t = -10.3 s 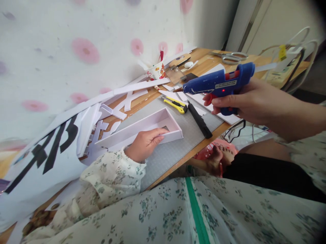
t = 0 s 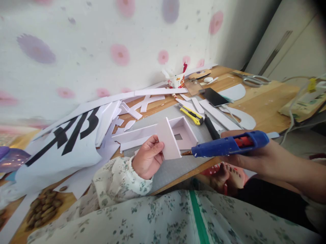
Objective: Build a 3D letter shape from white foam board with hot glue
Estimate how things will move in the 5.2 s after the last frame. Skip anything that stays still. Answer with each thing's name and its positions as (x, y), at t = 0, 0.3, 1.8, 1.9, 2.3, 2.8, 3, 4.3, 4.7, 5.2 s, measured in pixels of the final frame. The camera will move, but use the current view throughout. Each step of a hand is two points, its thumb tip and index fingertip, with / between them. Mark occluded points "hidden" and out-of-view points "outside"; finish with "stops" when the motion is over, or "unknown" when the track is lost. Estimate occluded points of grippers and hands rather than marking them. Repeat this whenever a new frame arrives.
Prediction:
blue hot glue gun: hidden (231, 145) (283, 121) (281, 122) (275, 125) (252, 137) (249, 135) (253, 97) (255, 102) (255, 102)
small square white foam board piece: (168, 140) (168, 140) (186, 145) (186, 145) (186, 145) (184, 145) (184, 145) stops
left hand: (165, 144)/(163, 139) (164, 143)/(162, 138) (180, 142)/(188, 141) (181, 142)/(187, 141) (180, 142)/(185, 141) (176, 142)/(181, 141) (178, 142)/(182, 141) stops

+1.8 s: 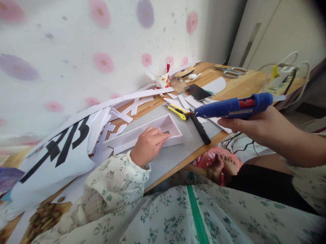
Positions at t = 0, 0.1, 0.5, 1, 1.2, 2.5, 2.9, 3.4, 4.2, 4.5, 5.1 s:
blue hot glue gun: (234, 108) (234, 109) (231, 112) (217, 124) (216, 123) (229, 89) (228, 93) stops
left hand: (166, 139)/(174, 137) (167, 139)/(173, 137) (167, 139)/(172, 137) (163, 139)/(168, 137) (164, 139)/(169, 138) (165, 139)/(169, 139) (166, 139)/(170, 138) (166, 138)/(169, 138) stops

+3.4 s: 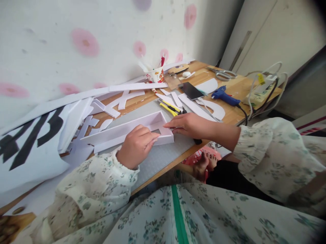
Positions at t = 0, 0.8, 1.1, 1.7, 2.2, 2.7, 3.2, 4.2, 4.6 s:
left hand: (156, 137)/(160, 137) (157, 137)/(160, 137) (158, 137)/(160, 137) (161, 137)/(158, 139) (158, 140)/(158, 136) (144, 139)/(144, 143) stops

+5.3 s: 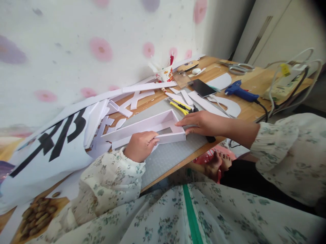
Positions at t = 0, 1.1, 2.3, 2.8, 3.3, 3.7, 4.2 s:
right hand: (186, 132)/(176, 127) (187, 133)/(176, 126) (184, 142)/(176, 126) (183, 138)/(178, 129) (187, 141)/(175, 124) (187, 136)/(175, 125) (190, 132)/(178, 128)

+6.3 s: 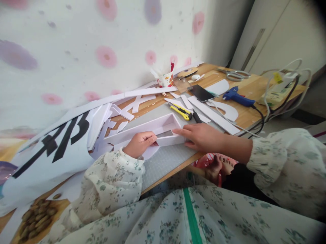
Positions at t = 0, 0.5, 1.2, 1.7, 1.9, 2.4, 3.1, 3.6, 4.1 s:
left hand: (159, 137)/(157, 144) (160, 137)/(158, 145) (139, 132)/(142, 135) (156, 155)/(159, 149) (156, 154)/(159, 149) (156, 150)/(158, 146) (150, 142)/(151, 143) (160, 156)/(155, 146) (160, 159)/(154, 152)
right hand: (186, 143)/(174, 132) (185, 139)/(176, 132) (189, 141)/(178, 126) (187, 139)/(179, 130) (186, 134)/(179, 125) (222, 111)/(216, 112) (211, 98)/(216, 106) (189, 132)/(179, 120) unknown

